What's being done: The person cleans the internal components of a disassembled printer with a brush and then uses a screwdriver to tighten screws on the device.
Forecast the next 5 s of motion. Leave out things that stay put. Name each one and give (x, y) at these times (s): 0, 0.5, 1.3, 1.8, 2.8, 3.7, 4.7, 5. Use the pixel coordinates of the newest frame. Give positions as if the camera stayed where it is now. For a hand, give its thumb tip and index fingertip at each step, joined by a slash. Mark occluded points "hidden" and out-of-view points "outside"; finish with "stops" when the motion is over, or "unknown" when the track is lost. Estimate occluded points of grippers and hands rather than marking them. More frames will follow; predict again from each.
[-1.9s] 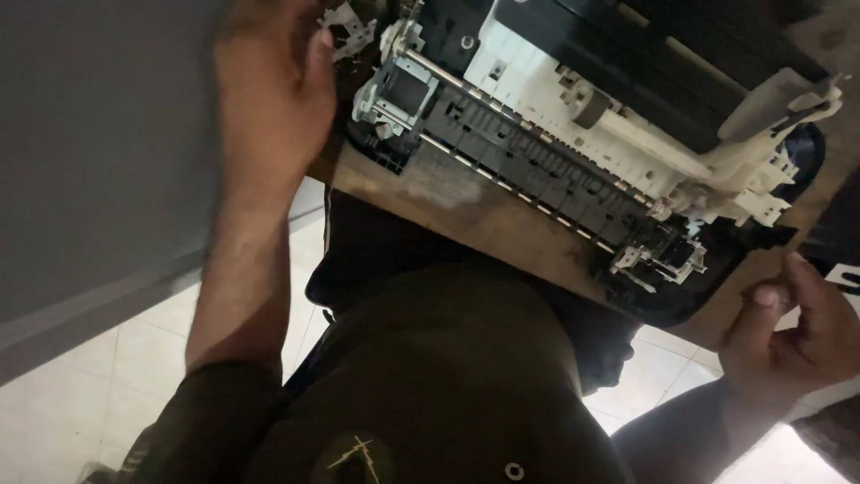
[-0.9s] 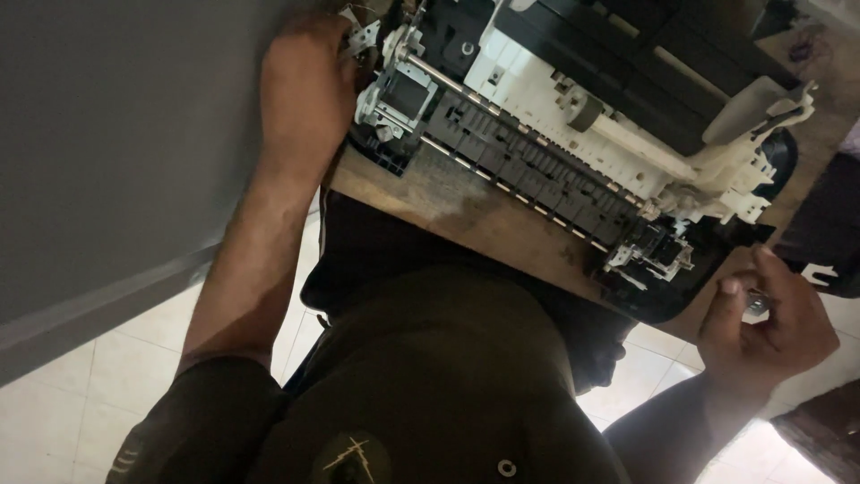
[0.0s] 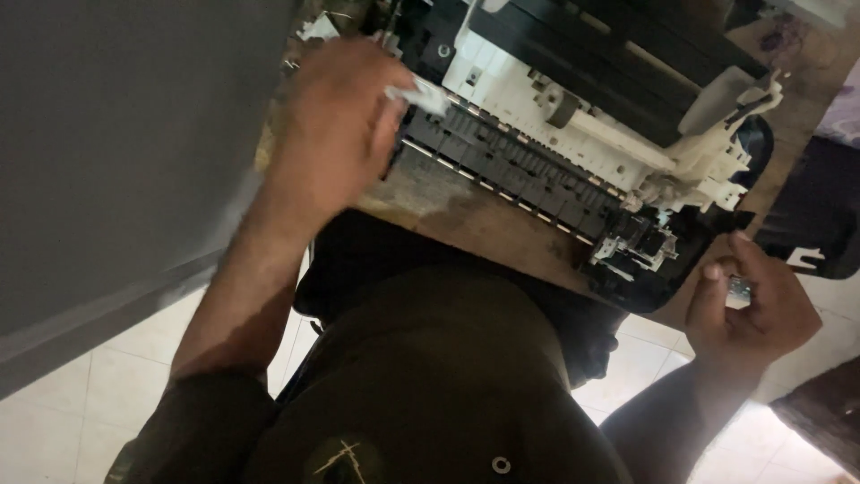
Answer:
flat metal bracket strip: (419, 95) (477, 213) (465, 203) stops
wooden paintbrush with red tip: hidden hidden hidden hidden (562, 169) (473, 139) (466, 169) (501, 187)
left hand: (396, 101)/(404, 98) (469, 211)/(479, 211) (344, 15)/outside outside (410, 180)/(401, 193) (348, 94)/(343, 73) (316, 84)/(335, 106) (322, 72)/(329, 110)
right hand: (711, 264)/(733, 237) (639, 261)/(634, 248) (654, 269)/(661, 251) (665, 274)/(667, 257) (605, 328)/(656, 185) (455, 163)/(462, 143) (443, 182)/(452, 173) (475, 206)/(493, 197)

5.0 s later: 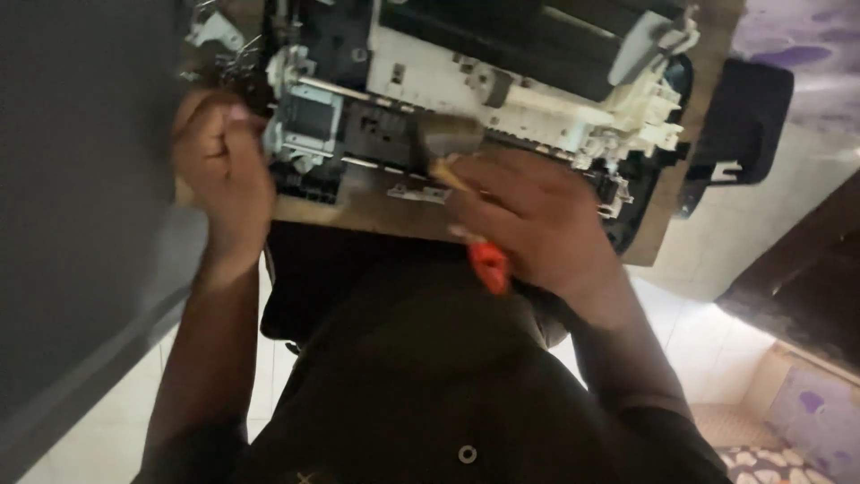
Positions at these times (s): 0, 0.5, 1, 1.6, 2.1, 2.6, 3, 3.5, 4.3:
wooden paintbrush with red tip: (460, 188) (507, 223) (539, 191) (548, 196) (574, 243) (594, 247) (560, 204) (551, 192) (546, 195)
left hand: (230, 105)/(251, 143) (224, 103)/(246, 134) (225, 96)/(231, 150) (249, 103)/(257, 106) (521, 112)/(506, 109) (499, 97)/(488, 88) (520, 91)/(497, 76) (515, 92)/(487, 83) (516, 97)/(496, 74)
right hand: (437, 213)/(454, 201) (476, 228)/(494, 218) (502, 203)/(524, 197) (515, 198)/(531, 201) (566, 271)/(567, 251) (584, 277)/(587, 254) (527, 214)/(548, 199) (514, 193)/(535, 195) (534, 207)/(539, 196)

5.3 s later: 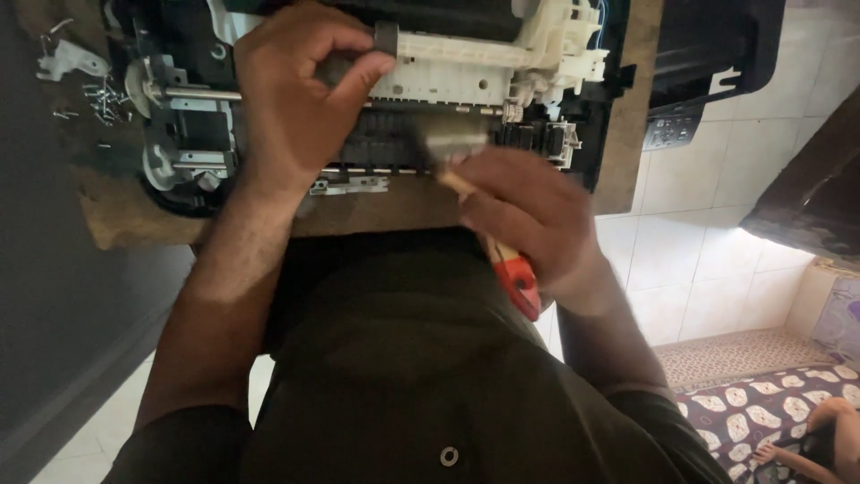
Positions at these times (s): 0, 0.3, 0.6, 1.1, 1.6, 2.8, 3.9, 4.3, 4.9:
wooden paintbrush with red tip: (477, 204) (427, 238) (425, 222) (449, 174) (455, 162) (457, 194) (511, 199) (517, 197) (241, 231)
left hand: (401, 52)/(371, 50) (384, 39)/(366, 43) (386, 47)/(366, 43) (387, 38)/(370, 22) (387, 46)/(387, 3) (376, 65)/outside (393, 67)/(386, 13) (368, 74)/(376, 31) (129, 106)/(21, 57)
right hand: (448, 209)/(464, 210) (400, 242)/(408, 229) (394, 223)/(405, 217) (426, 176)/(433, 162) (433, 172)/(437, 166) (430, 193)/(437, 197) (495, 208)/(490, 206) (500, 204)/(494, 186) (249, 261)/(247, 229)

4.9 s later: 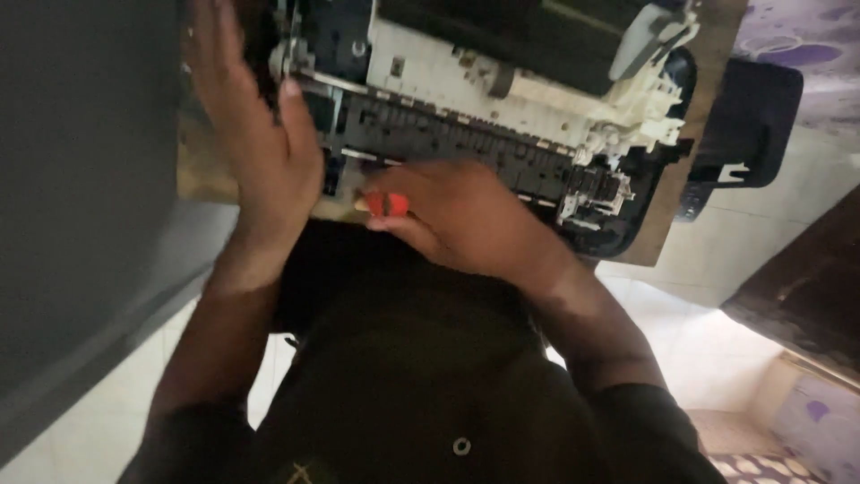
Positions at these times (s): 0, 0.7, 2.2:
wooden paintbrush with red tip: (368, 202) (367, 182) (511, 193)
left hand: (280, 75)/(223, 14) (282, 88)/(227, 18) (330, 86)/(291, 22)
right hand: (376, 228)/(366, 202) (377, 198)/(365, 178) (487, 201)/(477, 182)

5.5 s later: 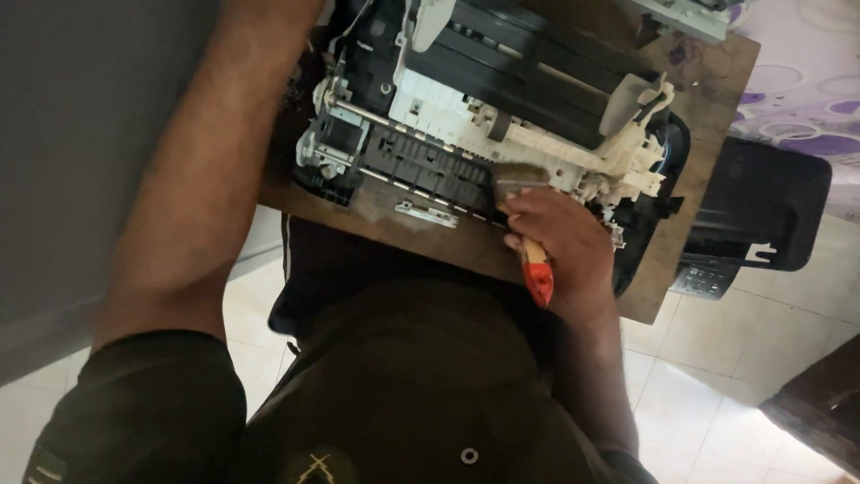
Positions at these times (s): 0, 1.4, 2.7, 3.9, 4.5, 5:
wooden paintbrush with red tip: (528, 229) (497, 206) (404, 162) (389, 139) (426, 107) (368, 63)
black and red multi-bit screwdriver: hidden hidden (191, 68) (179, 74) (255, 95) (267, 100)
right hand: (496, 228)/(505, 217) (482, 215)/(481, 202) (407, 181)/(392, 142) (380, 154)/(379, 135) (424, 94)/(430, 101) (350, 57)/(372, 68)

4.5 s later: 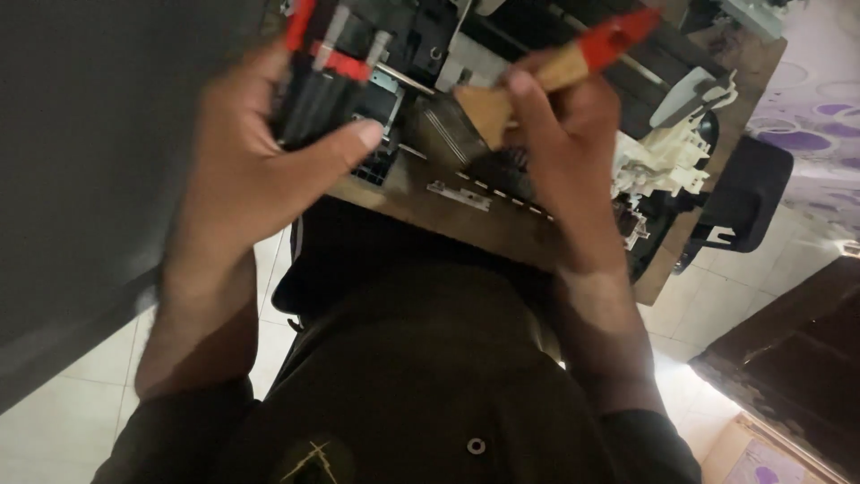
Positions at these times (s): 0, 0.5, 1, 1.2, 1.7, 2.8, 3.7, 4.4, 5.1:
flat metal bracket strip: (460, 195) (460, 195) (460, 195) (460, 195) (460, 195) (460, 195) (460, 195) (466, 202) (506, 249)
wooden paintbrush with red tip: (513, 97) (449, 39) (455, 132) (461, 128) (444, 96) (465, 97) stops
black and red multi-bit screwdriver: (332, 70) (349, 79) (344, 89) (304, 63) (325, 82) (551, 255) (574, 216) (549, 178) (569, 181)
left hand: (373, 130)/(350, 102) (382, 141)/(359, 109) (383, 142)/(357, 120) (361, 118)/(325, 96) (365, 144)/(341, 128) (485, 275)/(518, 210) (566, 153)/(561, 164) (470, 192)/(478, 187) (503, 242)/(483, 256)
right hand: (514, 82)/(508, 88) (426, 29)/(450, 44) (505, 163)/(515, 147) (501, 173)/(500, 141) (464, 146)/(473, 114) (541, 287)/(564, 217) (552, 238)/(580, 208) (540, 204)/(571, 171) (561, 267)/(565, 267)

